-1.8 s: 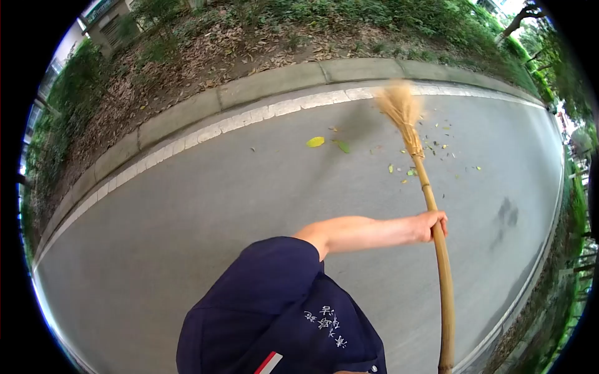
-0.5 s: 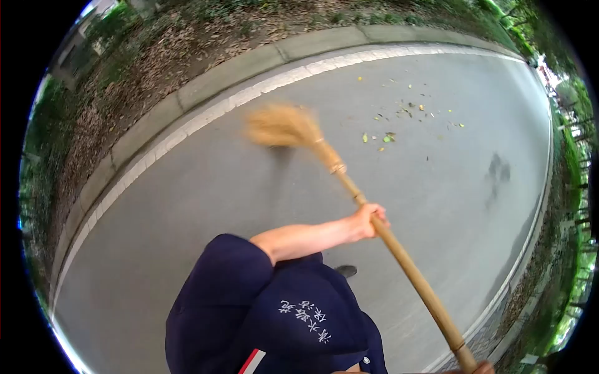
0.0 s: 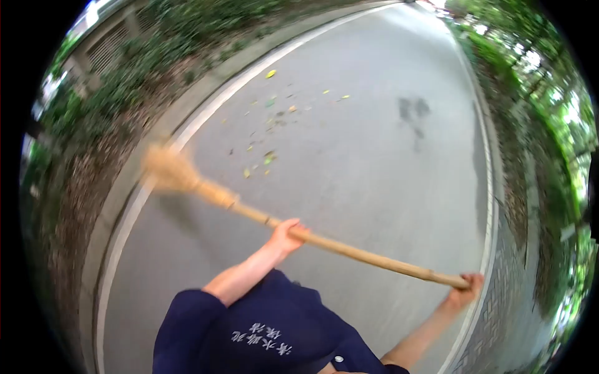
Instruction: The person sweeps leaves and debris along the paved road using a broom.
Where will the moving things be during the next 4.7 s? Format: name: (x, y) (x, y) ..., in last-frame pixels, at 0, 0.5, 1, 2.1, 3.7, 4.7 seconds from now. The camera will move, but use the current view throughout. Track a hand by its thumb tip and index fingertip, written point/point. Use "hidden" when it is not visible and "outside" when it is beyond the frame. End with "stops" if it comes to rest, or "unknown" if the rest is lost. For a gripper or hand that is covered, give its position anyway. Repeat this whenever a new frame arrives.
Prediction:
bamboo-handled straw broom: (281, 225) (370, 158) (409, 92) (433, 81) (429, 67) (392, 39)
left hand: (296, 221)/(294, 224) (365, 168)/(366, 168) (413, 97)/(412, 99) (437, 90)/(437, 91) (439, 72)/(438, 73) (403, 49)/(402, 49)
right hand: (476, 275)/(477, 276) (486, 131)/(488, 133) (491, 143)/(490, 144) (484, 94)/(486, 94) (477, 91)/(476, 90) (435, 46)/(436, 46)

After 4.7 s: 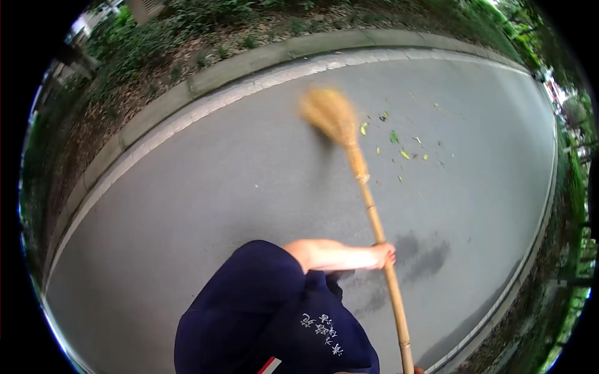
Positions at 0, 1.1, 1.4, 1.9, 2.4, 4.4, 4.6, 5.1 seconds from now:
bamboo-handled straw broom: (373, 213) (453, 122) (488, 121) (505, 167) (512, 197) (529, 170) (513, 158) (492, 140)
left hand: (392, 248)/(389, 247) (407, 119)/(407, 119) (473, 124)/(472, 124) (506, 170)/(504, 172) (473, 186)/(475, 188) (527, 172)/(525, 173) (510, 159)/(509, 161) (461, 139)/(462, 142)
right hand: (400, 373)/(411, 367) (511, 152)/(510, 147) (522, 166)/(522, 163) (540, 242)/(541, 239) (545, 215)/(544, 211) (552, 223)/(552, 221) (546, 197)/(547, 195) (519, 144)/(519, 142)

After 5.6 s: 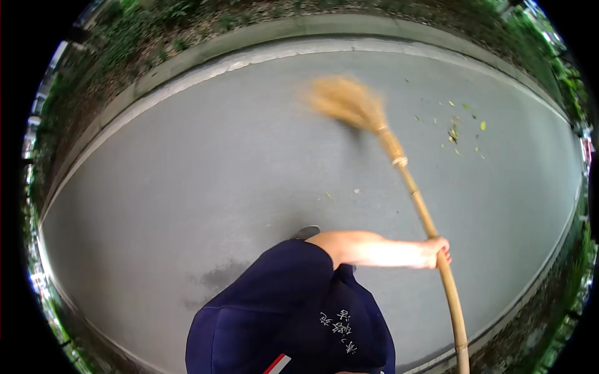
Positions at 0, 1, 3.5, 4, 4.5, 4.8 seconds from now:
bamboo-handled straw broom: (416, 198) (506, 224) (555, 200) (556, 183) (555, 165) (551, 136)
scattered leaves and debris: (455, 129) (455, 129) (455, 129) (492, 120) (512, 116) (512, 116)
left hand: (447, 245)/(443, 246) (477, 216)/(480, 215) (552, 200)/(551, 202) unknown
right hand: outside/(471, 370) (553, 230)/(552, 230) (581, 220)/(581, 222) unknown

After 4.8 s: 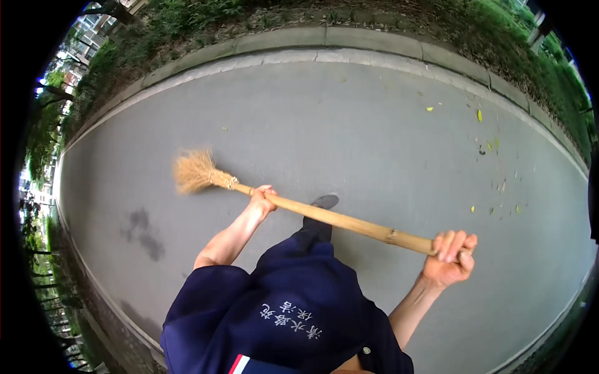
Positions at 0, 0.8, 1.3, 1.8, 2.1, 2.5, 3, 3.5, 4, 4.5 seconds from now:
bamboo-handled straw broom: (299, 208) (443, 124) (486, 98) (524, 84) (557, 113) (557, 192) (571, 247) (581, 259) (571, 283) (574, 269)

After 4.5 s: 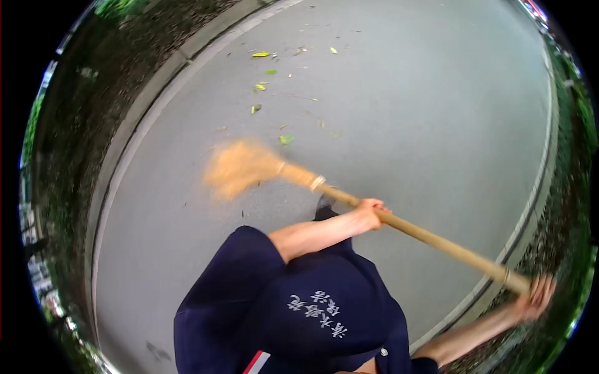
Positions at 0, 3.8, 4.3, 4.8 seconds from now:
bamboo-handled straw broom: (360, 206) hidden hidden outside

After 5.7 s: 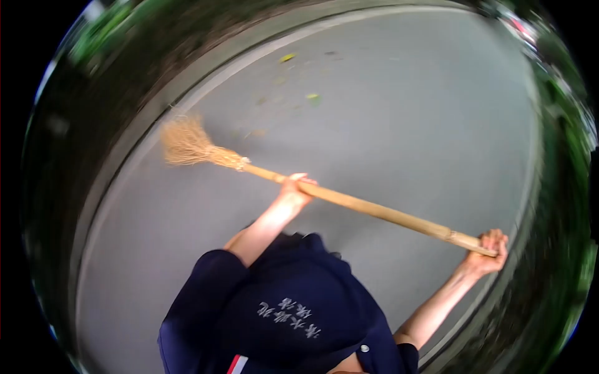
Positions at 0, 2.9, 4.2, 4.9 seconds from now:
bamboo-handled straw broom: (318, 192) (414, 33) (412, 16) (428, 14)
left hand: (303, 171)/(297, 176) (427, 41)/(425, 43) (421, 24)/(420, 26) (418, 26)/(419, 25)
right hand: (499, 233)/(499, 236) (517, 84)/(517, 84) (500, 38)/(500, 39) (479, 13)/(480, 15)

